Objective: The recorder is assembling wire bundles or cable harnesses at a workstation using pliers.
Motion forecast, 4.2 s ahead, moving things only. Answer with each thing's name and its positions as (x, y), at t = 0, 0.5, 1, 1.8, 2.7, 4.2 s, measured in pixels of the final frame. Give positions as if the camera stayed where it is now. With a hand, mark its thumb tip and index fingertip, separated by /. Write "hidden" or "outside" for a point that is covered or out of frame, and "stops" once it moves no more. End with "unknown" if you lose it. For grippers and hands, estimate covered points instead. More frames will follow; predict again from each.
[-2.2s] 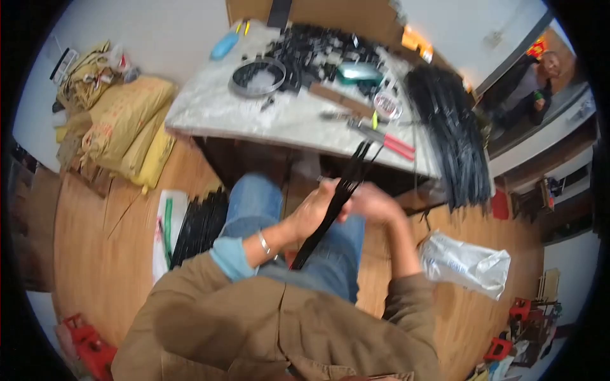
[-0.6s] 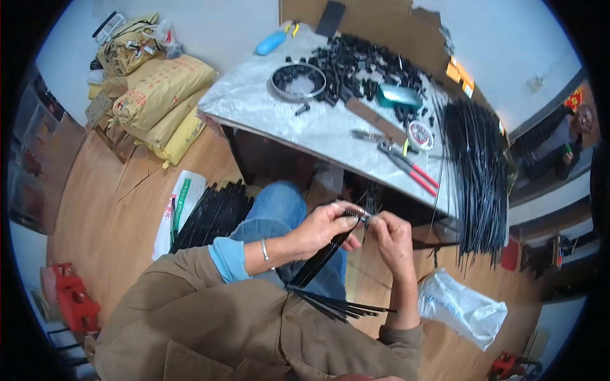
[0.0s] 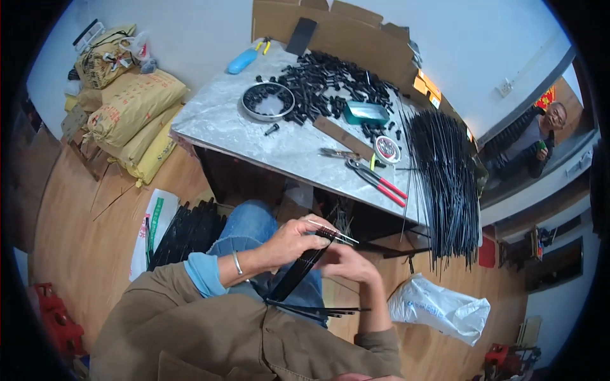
bundle of black wired ribs: (300, 269) (302, 263) (303, 249) (320, 247) (324, 248) (299, 254)
black plastic runner sleeve: hidden hidden hidden hidden (338, 46) (297, 184)
left hand: (324, 242)/(333, 237) (314, 187)/(321, 174) (292, 72)/(283, 76) (360, 82)/(357, 81) (340, 49)/(340, 46) (313, 192)/(317, 195)
right hand: (322, 269)/(313, 251) (308, 237)/(301, 230) (311, 226)/(304, 224) (323, 230)/(315, 227) (329, 230)/(320, 228) (314, 225)/(305, 221)

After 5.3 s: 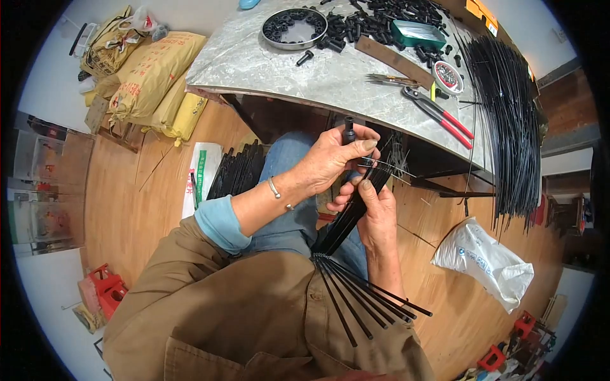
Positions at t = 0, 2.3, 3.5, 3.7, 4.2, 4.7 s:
black plastic runner sleeve: (349, 132) (353, 126) (336, 144) (334, 143) (332, 145) (335, 150)
left hand: (371, 142)/(373, 139) (377, 146)/(370, 142) (358, 163)/(358, 154) (357, 162)/(357, 152) (354, 161)/(356, 153) (356, 166)/(360, 159)
right hand: (365, 179)/(354, 179) (363, 177)/(352, 177) (356, 176)/(354, 171) (353, 180)/(353, 175) (352, 177)/(342, 180) (352, 184)/(337, 187)

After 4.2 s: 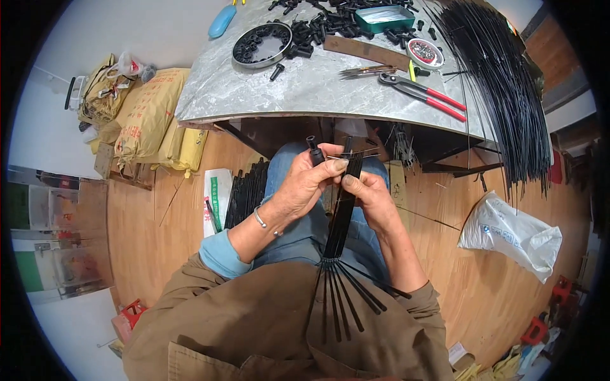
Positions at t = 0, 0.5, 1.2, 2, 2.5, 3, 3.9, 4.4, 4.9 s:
black plastic runner sleeve: (315, 150) (318, 155) (316, 159) (349, 132) (351, 129) (353, 131) (352, 135) stops
left hand: (340, 162)/(342, 153) (341, 166)/(346, 158) (341, 162)/(346, 165) (358, 119)/(365, 137) (353, 115)/(369, 123) (352, 119)/(370, 127) (351, 127)/(367, 129) (340, 122)/(361, 129) (347, 169)/(350, 148)
right hand: (343, 178)/(335, 182) (344, 184)/(333, 190) (339, 179)/(342, 165) (345, 178)/(344, 174) (343, 174)/(344, 174) unknown

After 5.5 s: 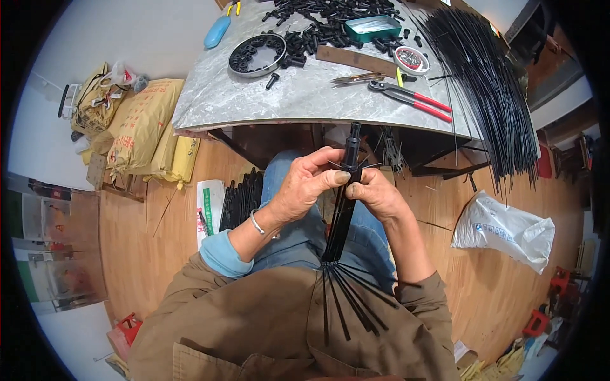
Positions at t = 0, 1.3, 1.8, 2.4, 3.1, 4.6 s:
bundle of black wired ribs: (340, 221) (354, 203) (340, 185) (338, 192) (333, 191) (330, 196)
black plastic runner sleeve: (353, 146) (375, 135) (369, 122) (365, 129) (354, 126) (348, 135)
left hand: (345, 178)/(353, 160) (372, 219)/(380, 188) (365, 146)/(360, 131) (357, 157)/(354, 140) (348, 154)/(346, 137) (344, 160)/(344, 148)
right hand: (346, 191)/(336, 185) (359, 164)/(359, 157) (356, 150)/(364, 136) (352, 165)/(353, 170) (341, 164)/(351, 175) (340, 169)/(347, 179)

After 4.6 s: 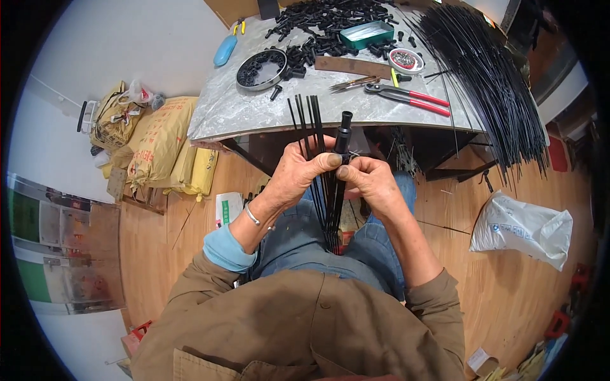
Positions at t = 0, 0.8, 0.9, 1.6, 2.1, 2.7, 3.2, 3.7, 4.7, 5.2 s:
bundle of black wired ribs: (330, 193) (331, 191) (331, 191) (330, 182) (333, 181) (323, 182) (319, 178) (320, 181) (325, 183) (325, 186)
black plastic runner sleeve: (343, 134) (345, 132) (343, 131) (343, 123) (347, 126) (330, 126) (326, 118) (329, 121) (341, 133) (343, 134)
red-handled pliers: (407, 98) (407, 98) (407, 98) (407, 98) (407, 98) (405, 97) (424, 105) (385, 165) (379, 214) (382, 214)
left hand: (339, 157)/(341, 147) (334, 146)/(354, 147) (334, 145)/(355, 148) (337, 136)/(352, 149) (342, 140)/(354, 147) (329, 145)/(341, 157) (327, 132)/(338, 143) (329, 137)/(342, 145) (331, 149)/(353, 165) (331, 151)/(351, 165)
right hand: (338, 168)/(347, 177) (334, 167)/(339, 146) (334, 167)/(339, 146) (355, 156)/(353, 154) (365, 158)/(361, 163) (409, 107)/(415, 100) (417, 115)/(421, 118) (405, 184)/(403, 166) (389, 236)/(386, 235) (391, 240)/(388, 231)

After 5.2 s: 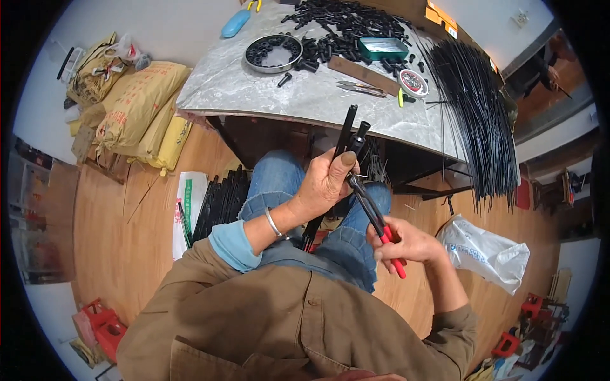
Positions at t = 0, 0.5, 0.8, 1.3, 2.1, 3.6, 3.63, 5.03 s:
black plastic runner sleeve: (357, 140) (362, 142) (362, 141) (365, 141) (364, 138) (354, 133) (353, 133) (349, 130)
red-handled pliers: (376, 221) (376, 222) (363, 227) (392, 210) (398, 182) (399, 206) (397, 205) (391, 197)
left hand: (348, 154)/(354, 170) (349, 153)/(358, 176) (348, 152)/(357, 175) (355, 154)/(361, 176) (353, 141)/(356, 174) (367, 150)/(355, 162) (366, 150)/(354, 162) (351, 137)/(354, 158)
right hand: (380, 246)/(376, 237) (375, 226)/(364, 237) (359, 226)/(357, 248) (388, 222)/(402, 229) (409, 192)/(414, 183) (388, 236)/(386, 217) (385, 237)/(384, 217) (390, 219)/(388, 207)

